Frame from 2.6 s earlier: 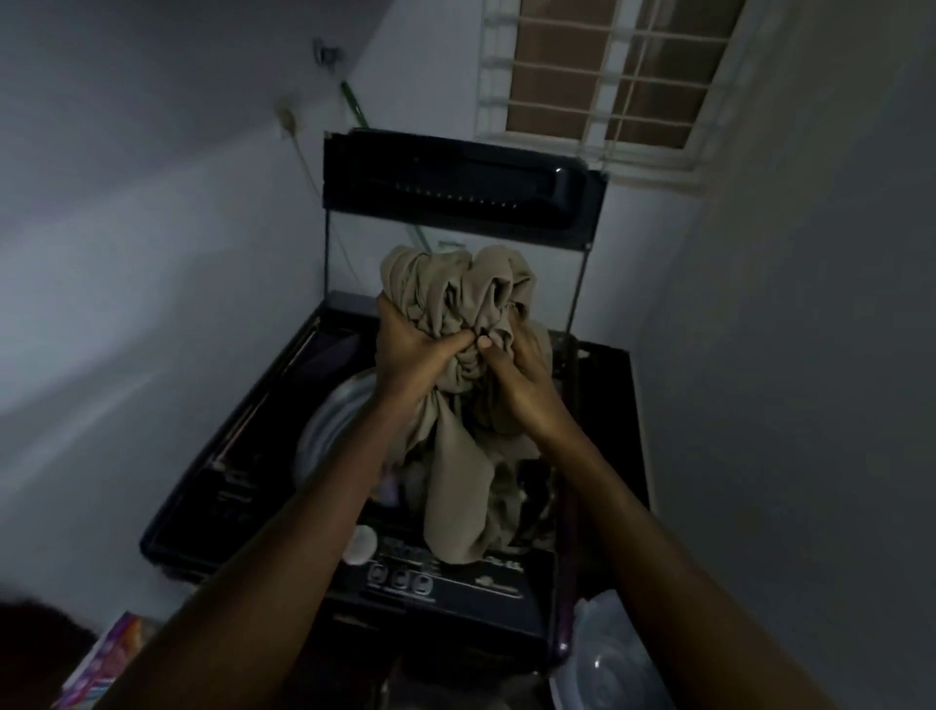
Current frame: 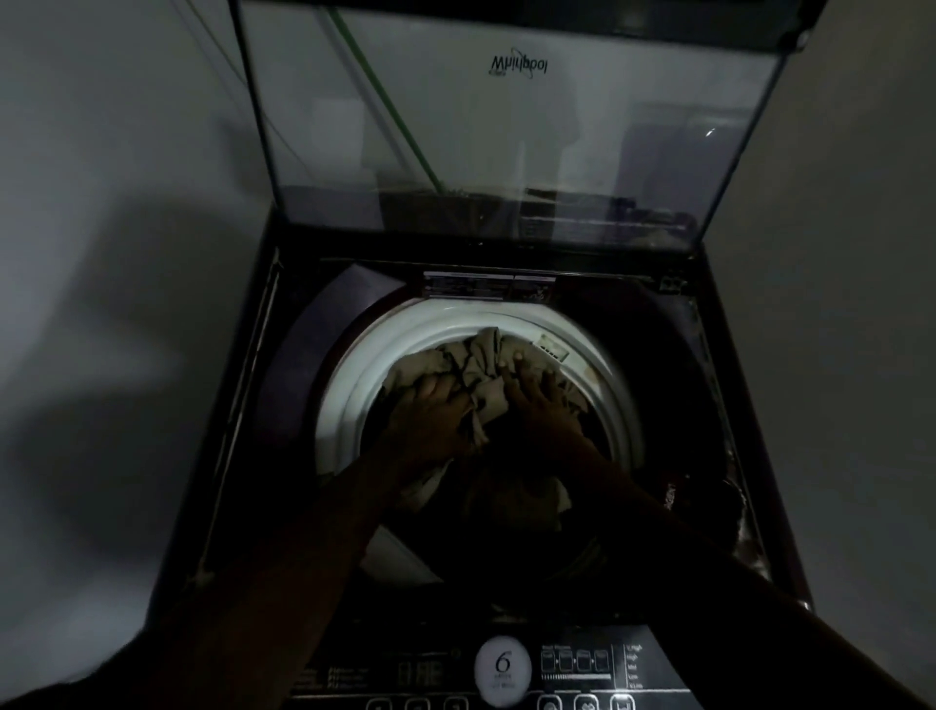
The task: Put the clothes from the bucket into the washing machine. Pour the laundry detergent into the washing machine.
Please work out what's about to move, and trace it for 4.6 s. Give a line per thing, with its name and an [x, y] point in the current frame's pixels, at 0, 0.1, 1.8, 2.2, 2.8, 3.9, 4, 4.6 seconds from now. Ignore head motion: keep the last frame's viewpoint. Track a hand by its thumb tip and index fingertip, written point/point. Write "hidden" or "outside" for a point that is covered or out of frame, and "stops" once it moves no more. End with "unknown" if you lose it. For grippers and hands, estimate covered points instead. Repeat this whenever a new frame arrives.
khaki garment: [488, 410] [489, 407] hidden hidden [481, 394] [485, 369] stops

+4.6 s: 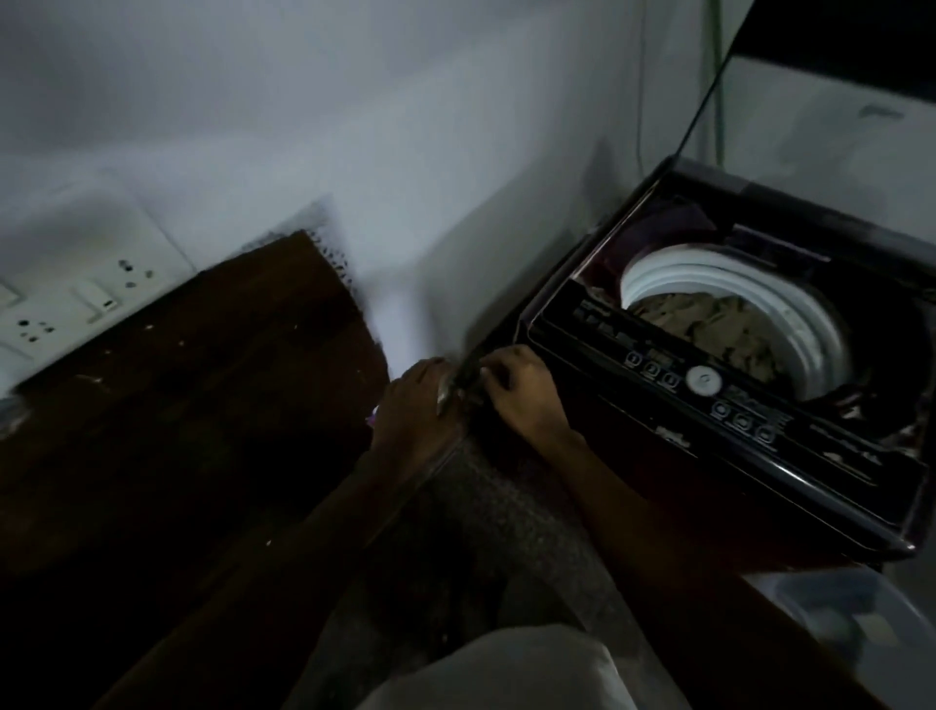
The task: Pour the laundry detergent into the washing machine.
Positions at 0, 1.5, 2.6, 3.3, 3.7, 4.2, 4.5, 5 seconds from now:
colorful Ghadi detergent packet: hidden [399, 427] [398, 430] [398, 429] [416, 422] [453, 402] [557, 385] outside
left hand: [463, 392]/[452, 369] [384, 419]/[373, 414] [380, 419]/[373, 414] [387, 415]/[385, 418] [407, 403]/[401, 402] [434, 408]/[426, 391] [522, 351]/[530, 348] outside
right hand: [486, 374]/[483, 366] [403, 392]/[406, 386] [408, 388]/[406, 391] [411, 396]/[409, 397] [424, 402]/[421, 404] [477, 366]/[469, 368] [615, 345]/[595, 343] outside

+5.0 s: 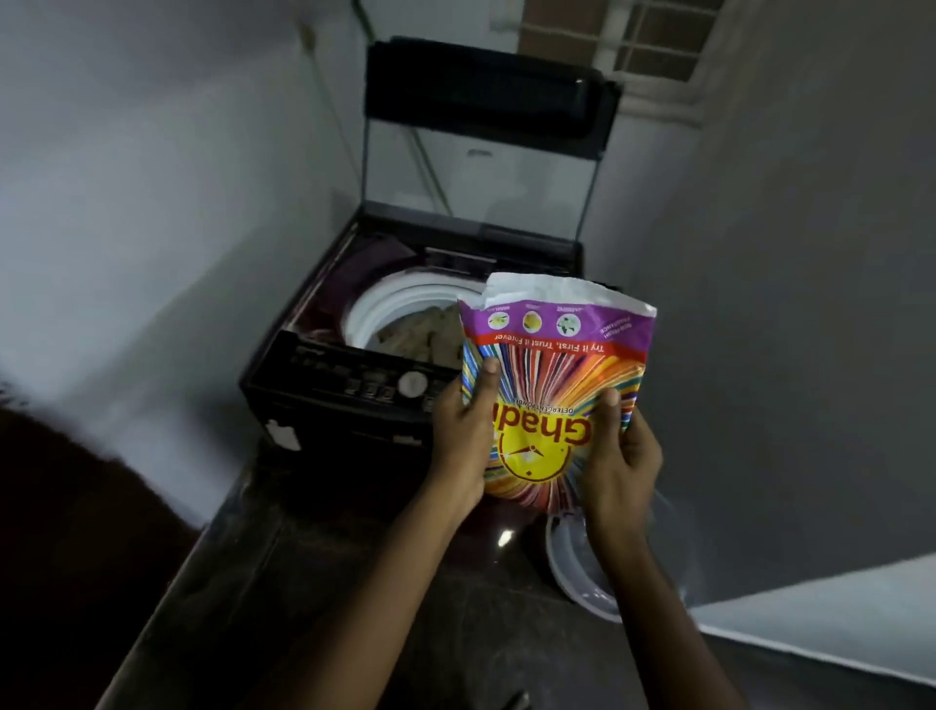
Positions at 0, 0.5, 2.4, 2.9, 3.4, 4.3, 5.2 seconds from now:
colorful Ghadi detergent packet: [548, 392] [703, 353] [633, 343] [634, 346] [645, 357] [693, 386] [232, 459]
left hand: [498, 361]/[513, 371] [636, 346]/[649, 352] unknown
right hand: [608, 395]/[578, 408] [774, 322]/[767, 377] [634, 297]/[647, 316] [637, 300]/[649, 320] [687, 314]/[695, 351] [747, 349]/[721, 363] [286, 419]/[281, 404]

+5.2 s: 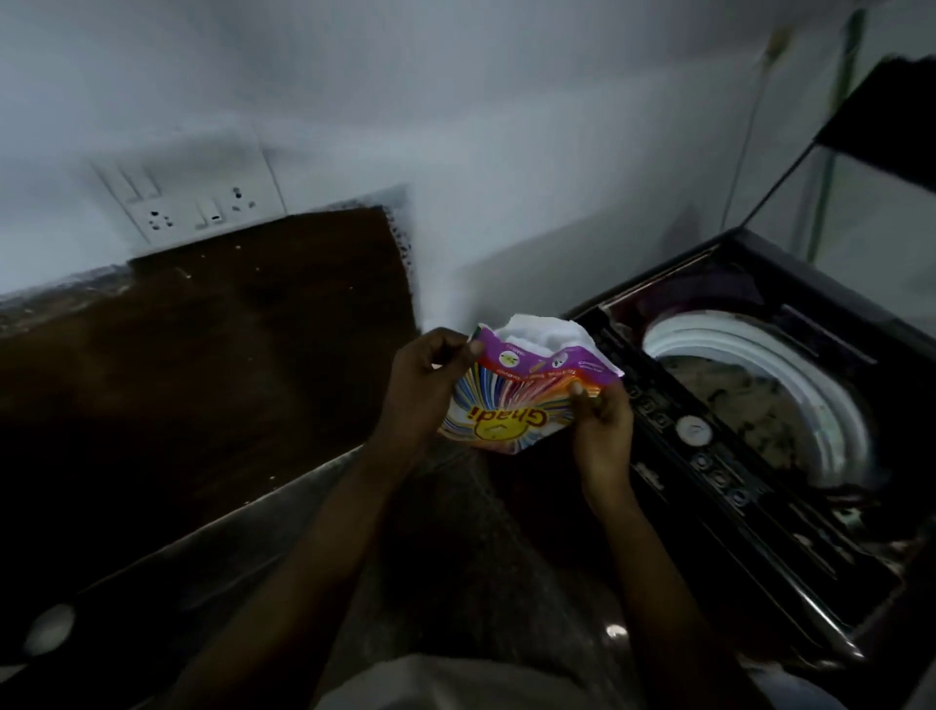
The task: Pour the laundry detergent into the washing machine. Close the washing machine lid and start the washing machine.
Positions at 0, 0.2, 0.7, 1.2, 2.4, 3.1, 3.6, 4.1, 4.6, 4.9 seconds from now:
colorful Ghadi detergent packet: [524, 386] [457, 365] [413, 399] [414, 419] [412, 400] stops
glass washing machine lid with black handle: [877, 205] [877, 205] [877, 205] [877, 205] [877, 205] [877, 205] [877, 205] [877, 205] [877, 205] [925, 259]
left hand: [481, 343]/[480, 357] [413, 330]/[413, 345] [384, 390]/[387, 394] [393, 415]/[396, 420] [419, 377]/[414, 367] [596, 359]/[600, 342] [803, 349]/[801, 327] [890, 302]/[881, 290] outside outside
right hand: [574, 383]/[576, 368] [514, 349]/[508, 354] [448, 385]/[443, 379] [437, 405]/[436, 406] [448, 373]/[453, 380] [640, 378]/[650, 378] [857, 377]/[867, 371] outside outside outside

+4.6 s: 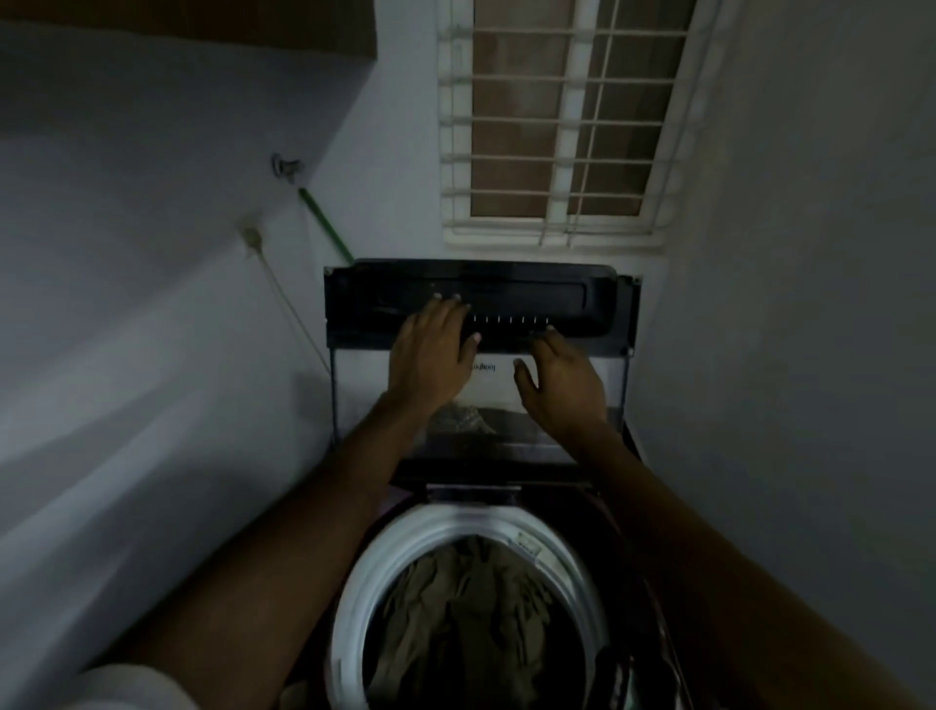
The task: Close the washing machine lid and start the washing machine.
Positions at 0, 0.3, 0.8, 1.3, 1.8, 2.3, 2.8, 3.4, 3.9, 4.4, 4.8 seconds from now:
glass washing machine lid with black handle: [483, 366] [481, 366] [480, 366] [480, 396] [481, 504] [473, 588] [472, 610] stops
left hand: [472, 335]/[460, 306] [482, 275]/[466, 245] [480, 273]/[456, 265] [476, 332]/[449, 308] [469, 580]/[442, 537] outside/[434, 703] outside/[431, 708] outside outside outside outside
right hand: [522, 363]/[527, 347] [516, 290]/[528, 263] [512, 276]/[532, 254] [526, 338]/[552, 303] [519, 530]/[540, 516] [518, 688]/[539, 667] outside/[549, 670] outside outside outside outside

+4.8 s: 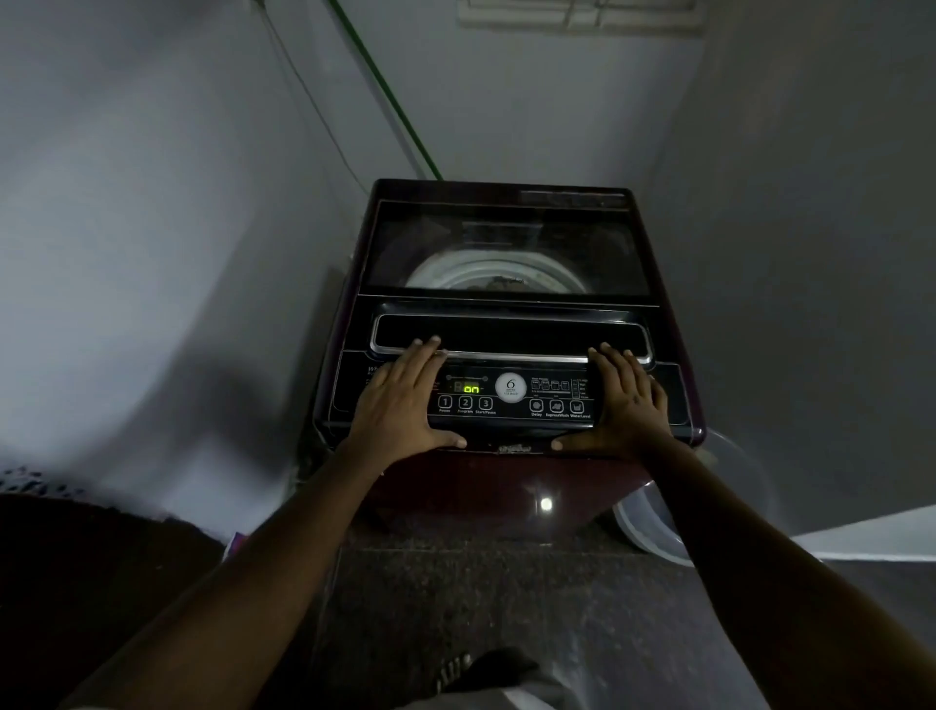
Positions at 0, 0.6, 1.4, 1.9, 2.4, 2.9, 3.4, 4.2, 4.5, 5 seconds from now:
left hand: [467, 443]/[437, 349] [471, 439]/[428, 345] [469, 440]/[427, 347] [467, 439]/[457, 393] [465, 437]/[453, 394] [466, 435]/[452, 399] [466, 435]/[452, 397] [462, 448]/[479, 387] [464, 447]/[480, 388] [470, 436]/[446, 334]

